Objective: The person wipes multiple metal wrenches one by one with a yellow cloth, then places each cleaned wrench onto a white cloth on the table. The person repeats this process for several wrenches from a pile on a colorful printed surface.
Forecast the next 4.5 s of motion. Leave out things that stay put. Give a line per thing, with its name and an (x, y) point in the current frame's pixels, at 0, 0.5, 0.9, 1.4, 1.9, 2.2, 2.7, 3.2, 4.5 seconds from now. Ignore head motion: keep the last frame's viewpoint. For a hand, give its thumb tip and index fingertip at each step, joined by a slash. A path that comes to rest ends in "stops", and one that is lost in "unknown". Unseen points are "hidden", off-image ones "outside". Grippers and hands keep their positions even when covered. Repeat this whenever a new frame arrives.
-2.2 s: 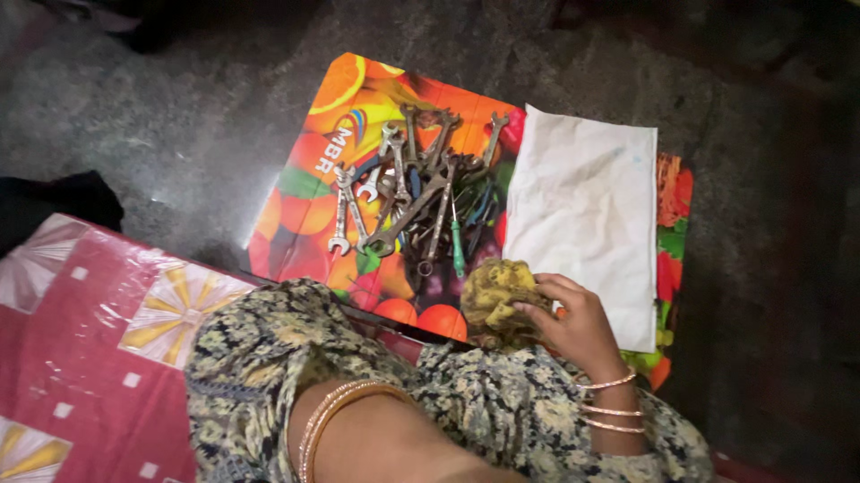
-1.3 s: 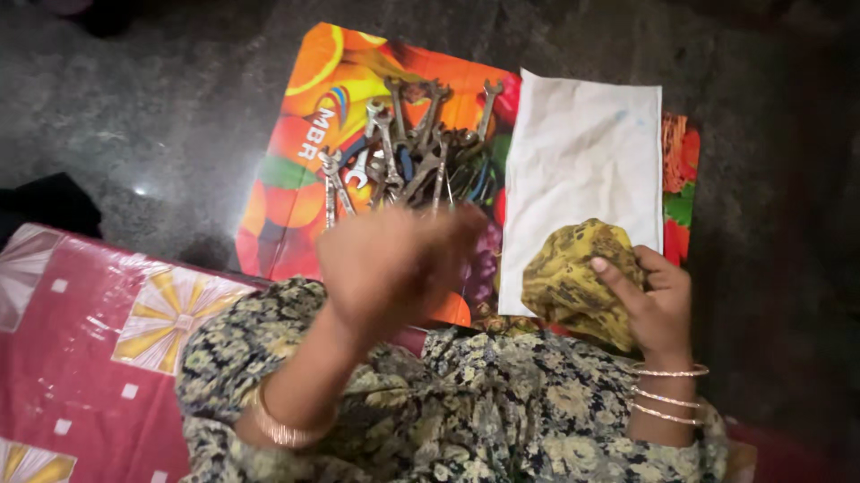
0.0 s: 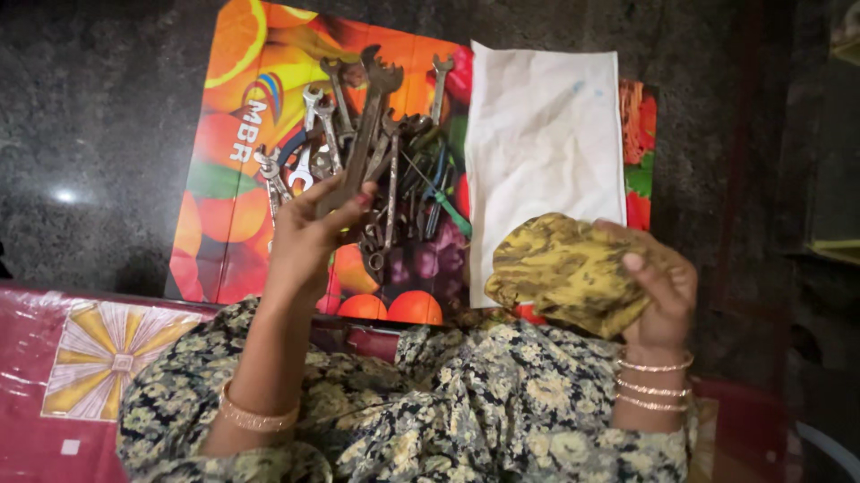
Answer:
yellow stained cloth: (564, 272) (557, 266) (551, 261) (544, 255) (555, 232) (550, 263) (533, 277) (553, 263) (462, 261)
large dark open-ended wrench: (364, 134) (360, 131) (374, 126) (470, 184) (505, 235) (513, 233) (515, 242) (508, 244) (419, 244)
green-handled screwdriver: (443, 201) (459, 199) (424, 205) stops
left hand: (359, 200)/(357, 176) (334, 177)/(348, 170) (348, 185)/(359, 175) (364, 183)/(439, 212) (401, 230)/(454, 258) (440, 246)/(429, 242) (411, 215)/(458, 261) (414, 221)/(452, 263) (382, 182)/(416, 183)
right hand: (628, 254)/(619, 234) (465, 236)/(481, 210) (413, 249)/(423, 243) (562, 248)/(566, 229) (595, 199)/(575, 183) (517, 242)/(502, 243) (576, 238)/(574, 221) (561, 245)/(562, 235) (457, 264)/(449, 265)

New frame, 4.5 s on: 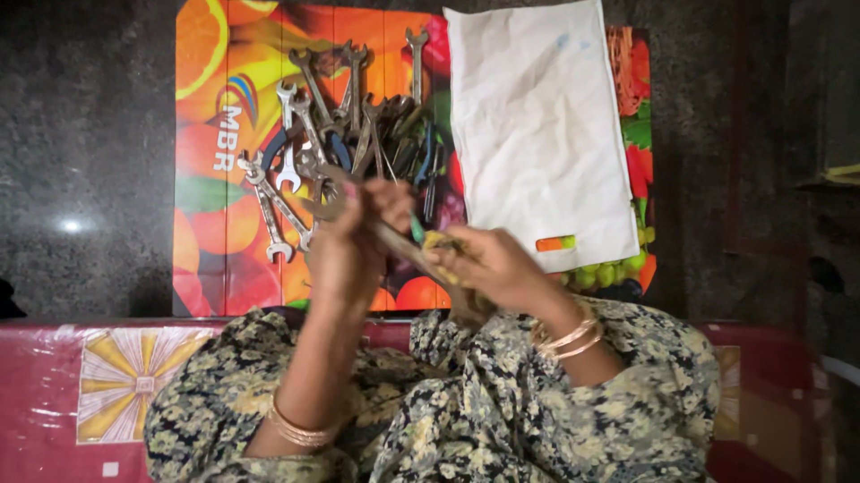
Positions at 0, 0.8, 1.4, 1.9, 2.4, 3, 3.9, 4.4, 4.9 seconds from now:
yellow stained cloth: (443, 252) (458, 248) (422, 273) (453, 255) (502, 226) (443, 269) (448, 225) (421, 221) (451, 233)
large dark open-ended wrench: (396, 243) (361, 227) (365, 233) (430, 267) (448, 291) (405, 253) (436, 272) (417, 234) (587, 162)
left hand: (347, 188)/(384, 182) (279, 198)/(308, 186) (318, 193)/(355, 180) (428, 234)/(431, 201) (452, 267)/(452, 222) (386, 213)/(378, 182) (415, 215)/(447, 234) (386, 203)/(419, 204) (440, 236)/(445, 219)
right hand: (438, 256)/(432, 258) (437, 258)/(441, 241) (431, 283)/(392, 253) (458, 258)/(447, 241) (471, 243)/(455, 227) (445, 266)/(418, 264) (453, 219)/(461, 210) (427, 260)/(425, 239) (587, 163)/(586, 155)

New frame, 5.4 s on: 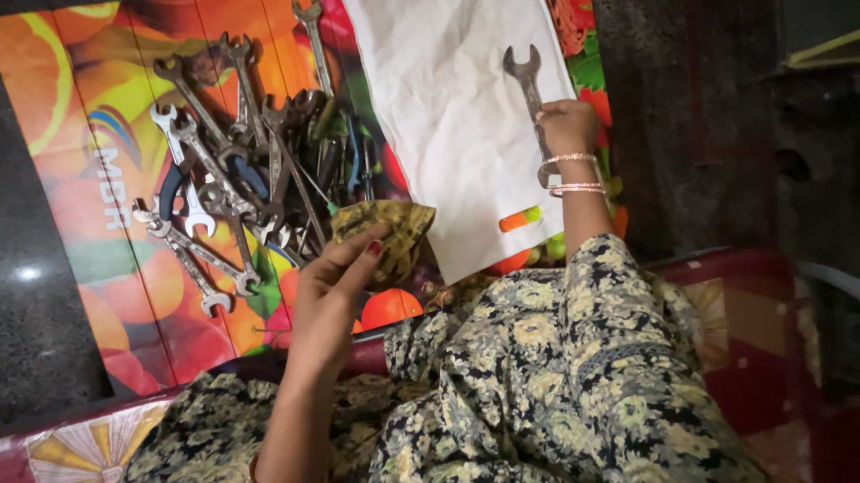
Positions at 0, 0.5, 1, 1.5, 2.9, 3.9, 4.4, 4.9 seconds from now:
yellow stained cloth: (384, 237) (412, 246) (479, 221) (459, 228) (443, 261) (431, 186) (433, 171) (458, 205)
large dark open-ended wrench: (539, 119) (519, 127) stops
large steel open-ended wrench: hidden hidden hidden hidden (349, 239) (375, 208) (376, 221) (377, 220)
left hand: (375, 253)/(384, 232) (405, 260)/(413, 241) (267, 241)/(231, 234) (240, 244)/(224, 237) (268, 278)/(321, 276) (277, 291)/(337, 276) (288, 286)/(348, 269) (290, 289)/(337, 269)
right hand: (541, 118)/(548, 109) (434, 243)/(412, 220) (480, 192)/(474, 182) (474, 201)/(470, 196) (448, 195)/(446, 184) (458, 216)/(426, 183) (459, 190)/(436, 180) (462, 197)/(467, 167)

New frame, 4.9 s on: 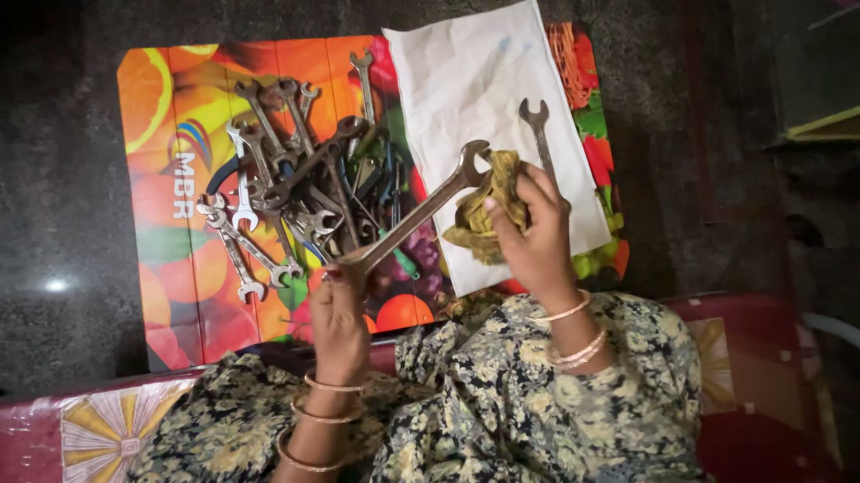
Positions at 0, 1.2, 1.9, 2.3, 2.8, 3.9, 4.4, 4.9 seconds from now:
yellow stained cloth: (486, 212) (421, 252) (457, 223) (470, 198) (483, 210) (437, 255) (468, 224) (442, 248)
large steel open-ended wrench: (414, 219) (289, 245) (347, 216) (428, 227) (437, 239) (406, 256) (413, 256) (396, 248)
left hand: (335, 270)/(374, 260) (347, 251)/(352, 236) (380, 260)/(379, 247) (406, 274)/(402, 264) (427, 293)/(410, 294) (335, 252)/(422, 234) (373, 281)/(415, 240) (347, 256)/(402, 233)
right hand: (491, 204)/(497, 179) (410, 262)/(398, 245) (488, 211)/(465, 189) (448, 218)/(466, 175) (473, 201)/(472, 190) (432, 301)/(399, 315) (442, 234)/(428, 255) (406, 319)/(394, 314)

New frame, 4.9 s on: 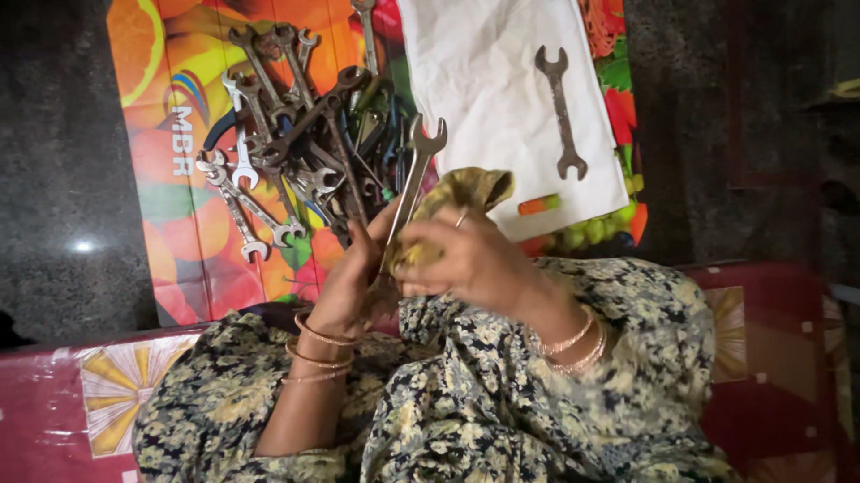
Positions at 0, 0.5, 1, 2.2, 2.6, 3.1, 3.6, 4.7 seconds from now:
yellow stained cloth: (450, 212) (475, 187) (444, 230) (482, 230) (454, 237) (446, 239) (442, 246) (466, 226)
large steel open-ended wrench: (403, 212) (399, 204) (427, 215) (341, 215) (334, 208) (341, 201) (338, 213) (421, 236)
left hand: (351, 218)/(410, 198) (397, 227)/(418, 222) (425, 240)/(422, 241) (229, 210)/(246, 202) (219, 213)/(241, 202) (238, 212)/(257, 200) (293, 211)/(314, 189) (429, 262)/(449, 279)
right hand: (413, 284)/(401, 280) (477, 164)/(458, 148) (444, 194)/(431, 179) (471, 212)/(454, 202) (437, 219)/(420, 202) (431, 211)/(417, 211) (432, 215)/(417, 221) (471, 201)/(457, 186)

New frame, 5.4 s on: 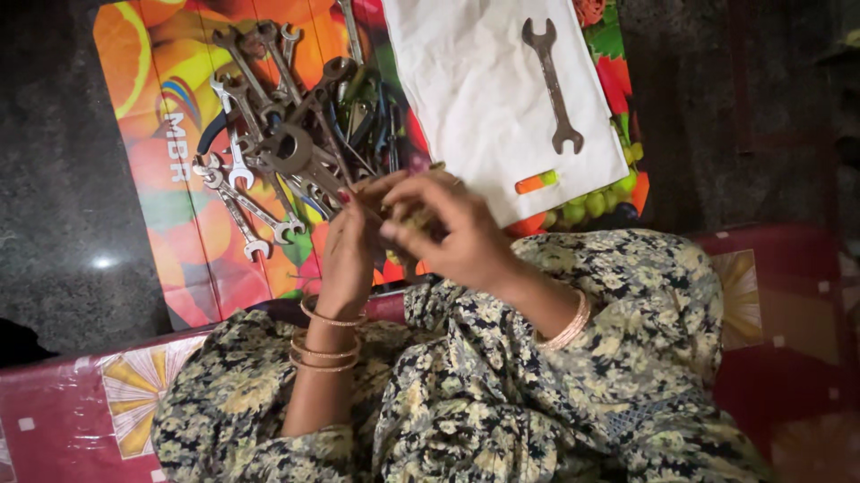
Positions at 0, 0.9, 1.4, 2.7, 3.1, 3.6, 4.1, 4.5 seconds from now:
yellow stained cloth: (410, 221) (433, 185) (435, 179) (380, 194) (380, 194) (380, 194) (380, 194) (401, 210)
large steel open-ended wrench: (343, 192) (568, 77) (569, 77) (538, 77) stops
brownish open-ended wrench: hidden hidden hidden hidden hidden (309, 149) (353, 221) (309, 174)
left hand: (348, 195)/(402, 183) (392, 204)/(396, 185) (395, 206)/(401, 189) (283, 182)/(281, 177) (245, 195)/(220, 189) (251, 195)/(227, 187) (285, 193)/(258, 185) (347, 207)/(349, 179)
right hand: (390, 227)/(392, 201) (572, 95)/(573, 84) (575, 88)/(577, 77) (410, 156)/(409, 142) (330, 198)/(320, 187) (319, 200)/(312, 176) (392, 207)/(385, 202) (393, 210)/(395, 198)

